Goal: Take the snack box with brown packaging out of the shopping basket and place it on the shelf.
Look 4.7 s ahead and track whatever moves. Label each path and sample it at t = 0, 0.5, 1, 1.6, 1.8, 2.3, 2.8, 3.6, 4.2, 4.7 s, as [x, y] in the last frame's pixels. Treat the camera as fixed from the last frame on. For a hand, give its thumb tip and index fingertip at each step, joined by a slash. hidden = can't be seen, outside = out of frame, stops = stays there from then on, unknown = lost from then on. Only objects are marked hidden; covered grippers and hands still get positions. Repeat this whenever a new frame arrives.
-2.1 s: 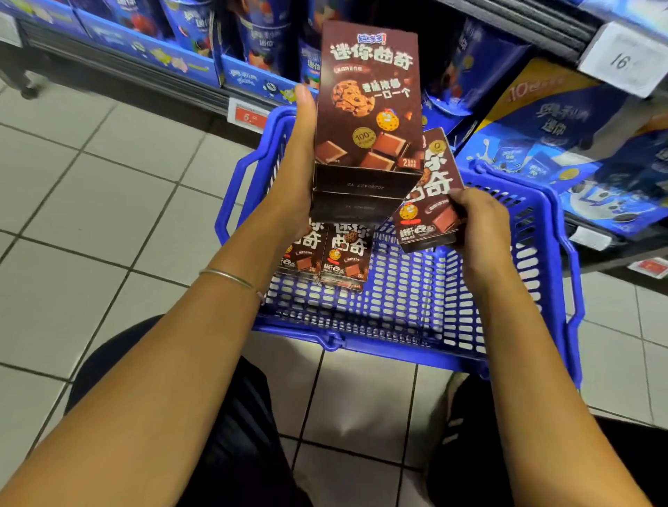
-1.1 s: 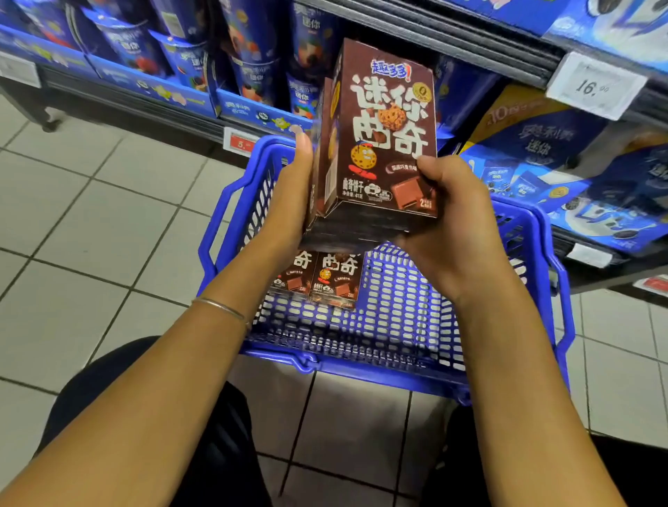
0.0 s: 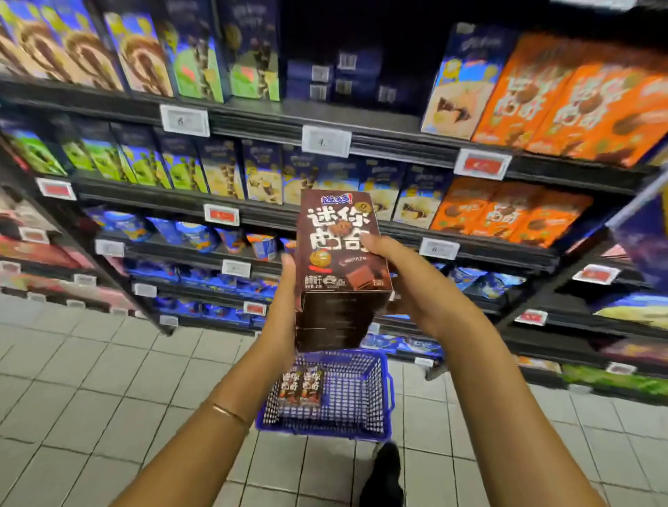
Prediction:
brown mini cookie box: [342, 244] outside outside outside outside outside stops
brown mini cookie box: [339, 303] [433, 185] [500, 99] [515, 90] [514, 88] [510, 79] [521, 70] outside outside outside
brown mini cookie box: [334, 325] [421, 234] [476, 178] [488, 166] [486, 164] [482, 160] [483, 158] [513, 108] [555, 90] [552, 91]
brown mini cookie box: [330, 342] [418, 259] [473, 202] [482, 188] [480, 186] [477, 181] [478, 179] [493, 171] [526, 159] [526, 161]
left hand: [291, 262]/[334, 271] [384, 145]/[436, 180] [442, 93]/[486, 128] [466, 71]/[498, 123] [466, 75]/[499, 121] [459, 79]/[495, 113] [467, 64]/[506, 104] [505, 44]/[515, 95] [550, 27]/[546, 84] [550, 31]/[540, 88]
right hand: [356, 239]/[346, 258] [546, 38]/[486, 87] outside outside outside outside [560, 30]/[551, 68] outside outside outside

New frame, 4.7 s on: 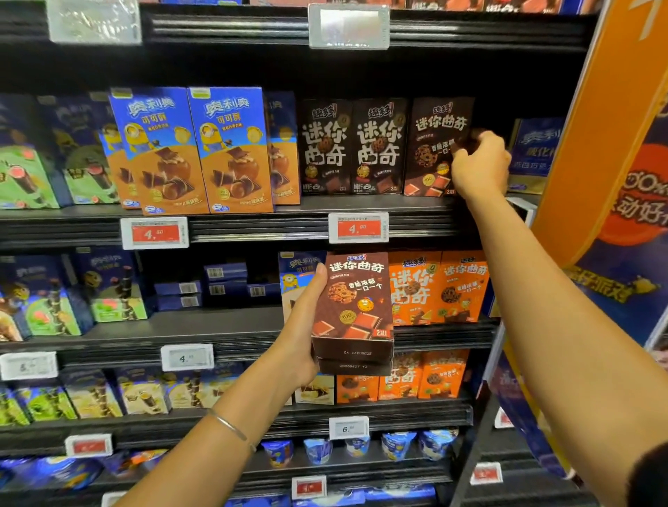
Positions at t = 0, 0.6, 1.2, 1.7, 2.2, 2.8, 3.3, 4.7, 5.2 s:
brown mini cookie box: [355, 304] [346, 302] [297, 315] [322, 241] [355, 149] [328, 148] [335, 144] stops
brown mini cookie box: [355, 367] [344, 370] [304, 327] [271, 293] [266, 255] [261, 243] [287, 202] [391, 148] [386, 149]
left hand: [331, 268]/[354, 294] [320, 266]/[351, 292] [260, 286]/[277, 286] [246, 266]/[247, 253] [231, 232]/[232, 220] [223, 217]/[222, 203] [250, 178]/[244, 166] [323, 142]/[337, 84] [325, 139]/[338, 81]
right hand: [461, 146]/[476, 133] [455, 143]/[476, 136] [312, 293]/[327, 277] [346, 229]/[345, 221] [369, 137]/[392, 128] [345, 142]/[366, 141] [338, 142]/[337, 150] [398, 153]/[423, 148] [392, 154]/[418, 148]

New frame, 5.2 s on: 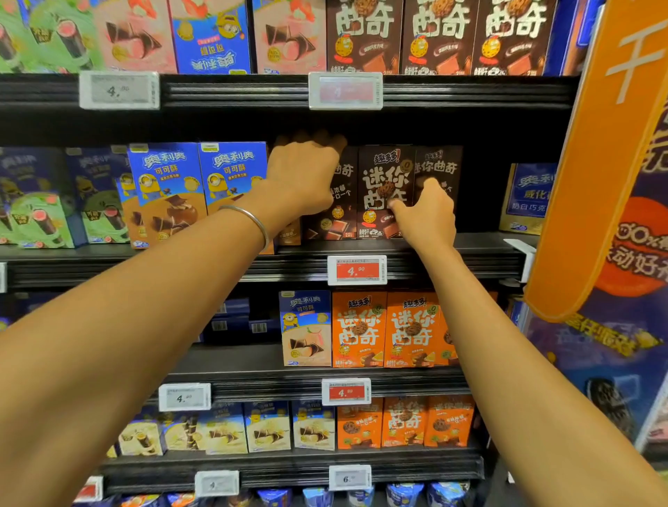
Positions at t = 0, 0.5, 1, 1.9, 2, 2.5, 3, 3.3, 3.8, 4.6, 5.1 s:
brown mini cookie box: [385, 192] [385, 208] [385, 208] hidden hidden hidden hidden hidden hidden hidden hidden
left hand: [326, 184]/[338, 132] [336, 233]/[316, 185] [246, 472]/[236, 450] outside outside outside outside outside outside outside outside
right hand: [391, 198]/[416, 192] [390, 224]/[405, 208] [303, 433]/[301, 430] outside outside outside outside outside outside outside outside

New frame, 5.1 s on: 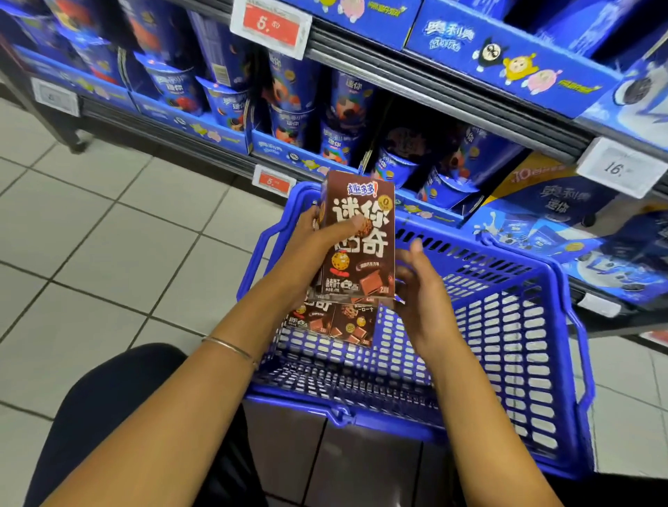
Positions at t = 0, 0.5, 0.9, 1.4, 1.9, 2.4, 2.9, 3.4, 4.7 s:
brown mini cookie box: [350, 300] [347, 292] [351, 293] [348, 290] [347, 303] [349, 295] [347, 307] [392, 317] hidden
brown mini cookie box: [358, 236] [355, 223] [358, 224] [355, 219] [359, 232] [354, 223] [356, 237] [385, 305] hidden
brown mini cookie box: [353, 322] [352, 320] [344, 313] [322, 316] [303, 323] [350, 319] [511, 243] [454, 203] hidden
brown mini cookie box: [310, 316] [310, 316] [310, 316] [310, 316] [333, 332] [357, 348] [479, 275] [461, 206] hidden
left hand: [365, 225]/[345, 216] [355, 215]/[345, 212] [361, 214]/[349, 209] [355, 208]/[350, 207] [360, 219]/[346, 212] [350, 197]/[368, 214] [365, 209]/[367, 221] [345, 201]/[407, 215] unknown
right hand: [404, 242]/[382, 257] [345, 322]/[357, 320] [340, 304]/[349, 299] [315, 320]/[322, 316] [296, 305]/[304, 308] [346, 292]/[344, 296] [504, 252]/[480, 245] [450, 212]/[410, 208] unknown

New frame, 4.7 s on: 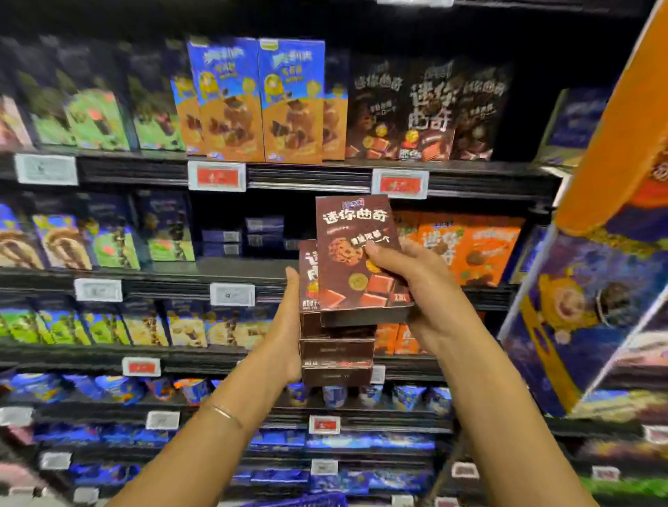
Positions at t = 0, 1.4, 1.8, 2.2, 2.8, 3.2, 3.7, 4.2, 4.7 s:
brown mini cookie box: [337, 376] [371, 346] [365, 342] [345, 340] [335, 334] [334, 337] [332, 333] [335, 330] [338, 328]
brown mini cookie box: [337, 350] [372, 322] [366, 321] [346, 323] [320, 283] [330, 277] [328, 275] [332, 272] [334, 268]
brown mini cookie box: [360, 256] [493, 111] [486, 93] stops
brown mini cookie box: [313, 287] [377, 256] [369, 254] [348, 259] [361, 215] [394, 110] [386, 107] [377, 107] [372, 104]
left hand: [297, 262]/[344, 289] [342, 241]/[380, 276] [331, 237]/[373, 269] [309, 243]/[354, 267] [302, 239]/[340, 260] [300, 244]/[335, 267] [298, 244]/[333, 267] [306, 241]/[337, 266] [305, 238]/[335, 260]
right hand: [364, 253]/[364, 246] [498, 117]/[510, 111] [456, 165]/[462, 174] [358, 244]/[366, 261] [377, 208]/[375, 211] [411, 114]/[423, 103] [402, 106]/[415, 90] [390, 112]/[405, 104] [393, 136]/[409, 114]

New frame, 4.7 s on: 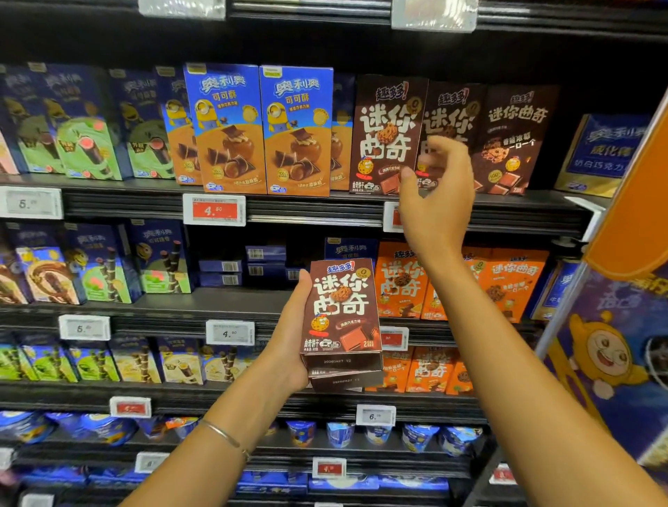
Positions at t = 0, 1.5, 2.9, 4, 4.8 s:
brown mini cookie box: [347, 379] [336, 333] [351, 329] [552, 135] [526, 146]
brown mini cookie box: [342, 310] [463, 134] [457, 141] stops
left hand: [309, 275]/[343, 302] [295, 296]/[330, 312] [312, 286]/[336, 298] [464, 157]/[458, 71] [483, 118]/[441, 57]
right hand: [407, 168]/[425, 145] [478, 148]/[474, 140] [485, 154]/[510, 138] [551, 144]/[576, 125] [557, 99]/[552, 119]

